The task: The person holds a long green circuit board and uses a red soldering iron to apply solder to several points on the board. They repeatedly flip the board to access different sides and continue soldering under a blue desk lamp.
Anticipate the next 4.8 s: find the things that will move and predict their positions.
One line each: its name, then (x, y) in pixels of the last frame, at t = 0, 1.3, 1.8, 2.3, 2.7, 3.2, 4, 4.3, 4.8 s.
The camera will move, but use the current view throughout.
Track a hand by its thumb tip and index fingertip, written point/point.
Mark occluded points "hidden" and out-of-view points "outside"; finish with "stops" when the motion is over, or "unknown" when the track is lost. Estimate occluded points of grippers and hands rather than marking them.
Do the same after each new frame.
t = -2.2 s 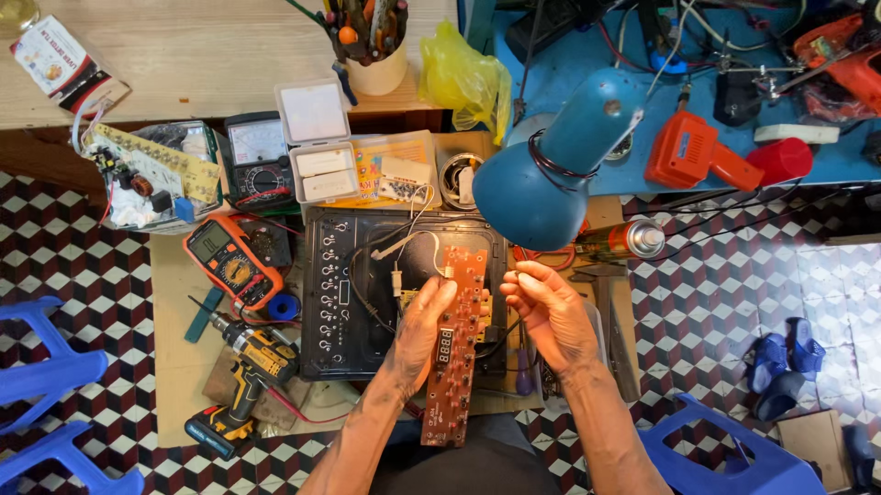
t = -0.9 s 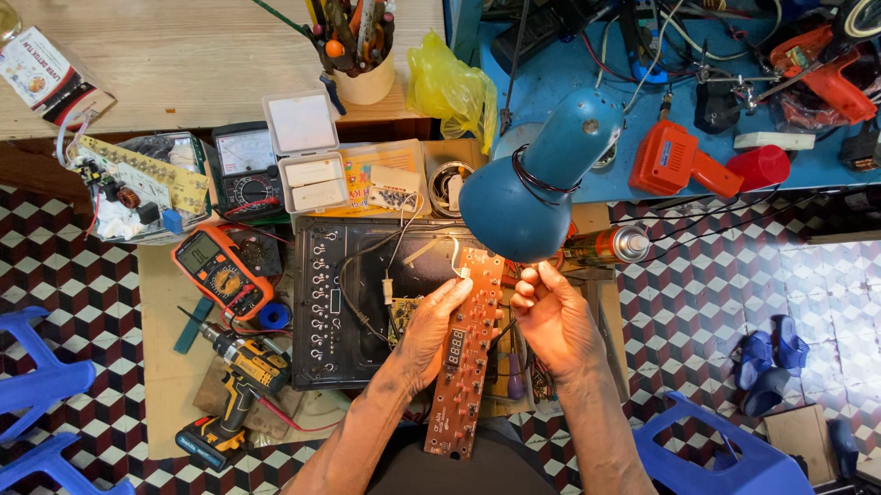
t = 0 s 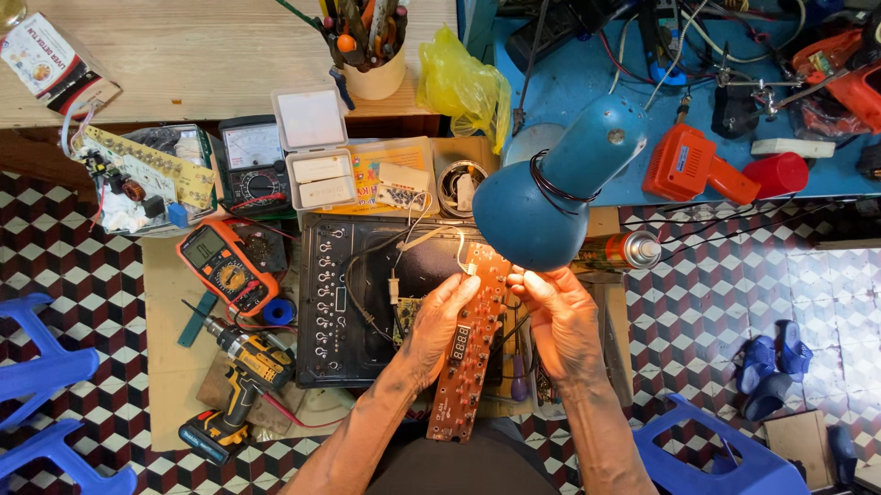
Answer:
long brown circuit board with digit display: (468, 342) (433, 318) (433, 318) (433, 318) (433, 318) (433, 318) hidden hidden hidden
red-and-black needle-nose pliers: hidden hidden hidden hidden (545, 326) (623, 388) (493, 386) (476, 361) (482, 325)
left hand: (473, 279)/(494, 278) (463, 367)/(465, 346) (455, 353)/(459, 347) (406, 357)/(405, 339) (470, 374)/(475, 360) (484, 335)/(490, 318) (435, 276)/(447, 271) (444, 269)/(459, 263) (454, 259)/(466, 253)
right hand: (532, 278)/(529, 262) (475, 357)/(469, 347) (491, 403)/(480, 396) (555, 373)/(560, 366) (548, 346)/(549, 344) (648, 407)/(621, 382) (490, 376)/(472, 390) (481, 356)/(461, 365) (482, 330)/(460, 335)

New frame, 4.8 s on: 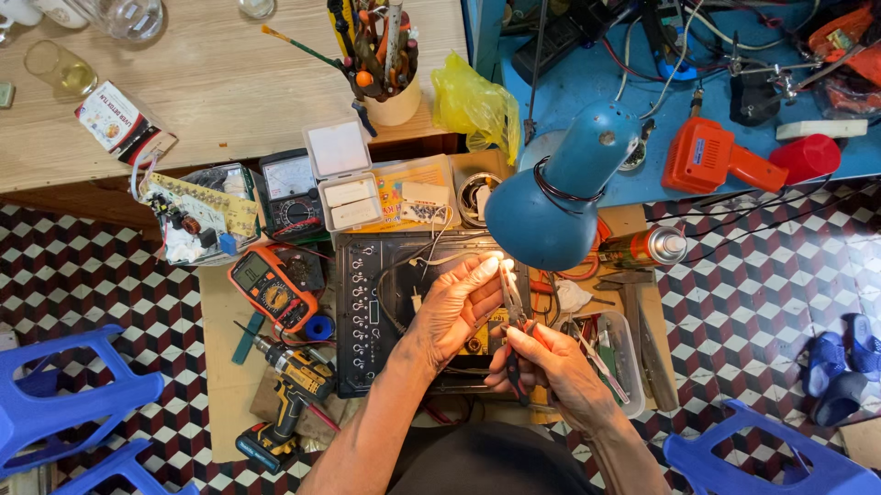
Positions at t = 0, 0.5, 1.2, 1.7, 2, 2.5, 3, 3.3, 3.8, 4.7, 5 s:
left hand: (486, 266)/(497, 260) (489, 259)/(502, 254) (495, 262)/(508, 257) (493, 262)/(509, 256) (493, 261)/(510, 256) (492, 262)/(509, 256) (498, 264)/(515, 258) (499, 264)/(511, 265) (491, 260)/(514, 262) (492, 267)/(513, 271) (492, 267)/(510, 270)
right hand: (518, 331)/(498, 339) (525, 322)/(503, 332) (517, 326)/(501, 340) (520, 325)/(502, 339) (523, 324)/(501, 334) (522, 323)/(504, 338) (518, 326)/(505, 340) (516, 328)/(517, 352) stops

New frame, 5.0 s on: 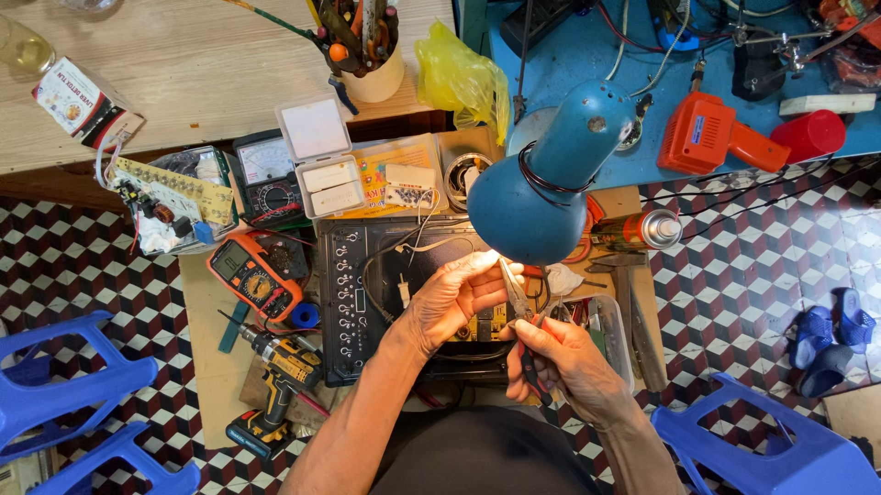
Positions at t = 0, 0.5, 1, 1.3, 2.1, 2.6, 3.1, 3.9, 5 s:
long brown circuit board with digit display: hidden hidden hidden hidden hidden (453, 335) (453, 335) (406, 336) (456, 367)
red-and-black needle-nose pliers: (526, 323) (521, 319) (520, 322) (521, 321) (508, 324) (592, 340) hidden hidden hidden
left hand: (487, 256)/(506, 258) (487, 256)/(501, 258) (486, 254)/(506, 259) (485, 255)/(508, 260) (474, 260)/(492, 260) (461, 317)/(464, 314) (494, 344)/(491, 334) (473, 302)/(455, 282) (495, 285)/(502, 271)
right hand: (525, 323)/(507, 342) (519, 317)/(503, 336) (521, 320)/(496, 332) (525, 321)/(502, 334) (517, 334)/(498, 343) (587, 344)/(597, 334) (510, 336)/(506, 334) (539, 298)/(528, 290) (526, 275)/(530, 267)

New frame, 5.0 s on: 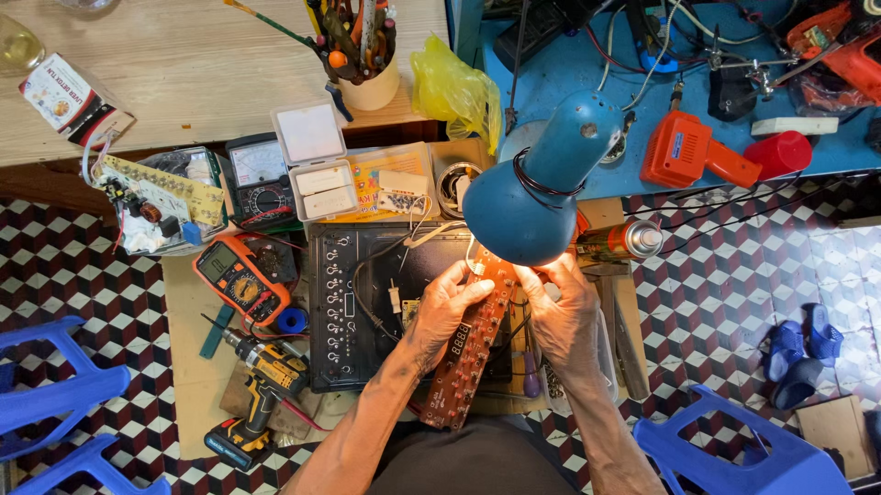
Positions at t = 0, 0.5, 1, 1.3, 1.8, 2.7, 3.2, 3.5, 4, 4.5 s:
long brown circuit board with digit display: (471, 336) (471, 340) (478, 336) (470, 332) (483, 315) (488, 283) (489, 279) stops
left hand: (489, 282)/(495, 269) (497, 287)/(502, 274) (499, 287)/(505, 273) (499, 285)/(504, 269) (503, 287)/(502, 277) (506, 289)/(503, 277) stops

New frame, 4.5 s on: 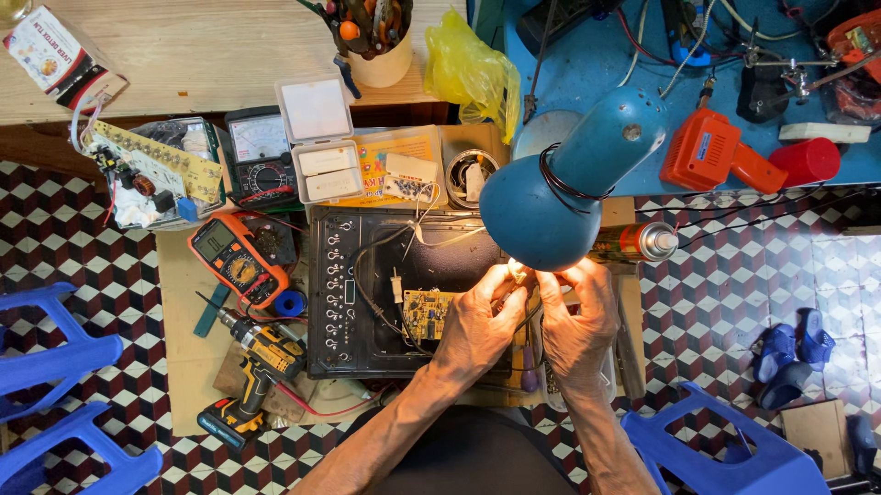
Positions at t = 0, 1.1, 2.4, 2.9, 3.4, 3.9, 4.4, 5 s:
long brown circuit board with digit display: (524, 294) (508, 324) (486, 345) (467, 325) (471, 325) (474, 335) (469, 336) (493, 303)
left hand: (523, 291)/(522, 274) (517, 291)/(520, 279) (508, 290)/(513, 276) (487, 263)/(496, 274) (486, 255)/(507, 260) (497, 250)/(515, 261) (494, 258)/(493, 272) (504, 264)/(489, 258)
right hand: (542, 273)/(550, 264) (529, 274)/(538, 261) (523, 270)/(531, 250) (502, 270)/(518, 252) (507, 272)/(511, 255) (516, 281)/(502, 242) (516, 287)/(501, 248) (513, 296)/(504, 247)

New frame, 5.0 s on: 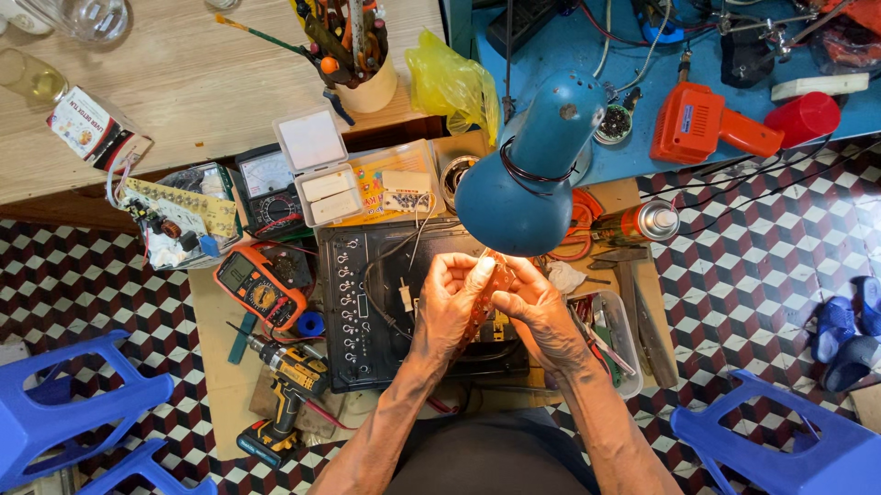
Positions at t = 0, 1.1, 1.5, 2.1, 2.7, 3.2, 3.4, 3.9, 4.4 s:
long brown circuit board with digit display: (482, 305) (480, 325) (482, 326) (474, 328) (478, 327) (481, 329) (484, 322) (473, 329) (472, 332)

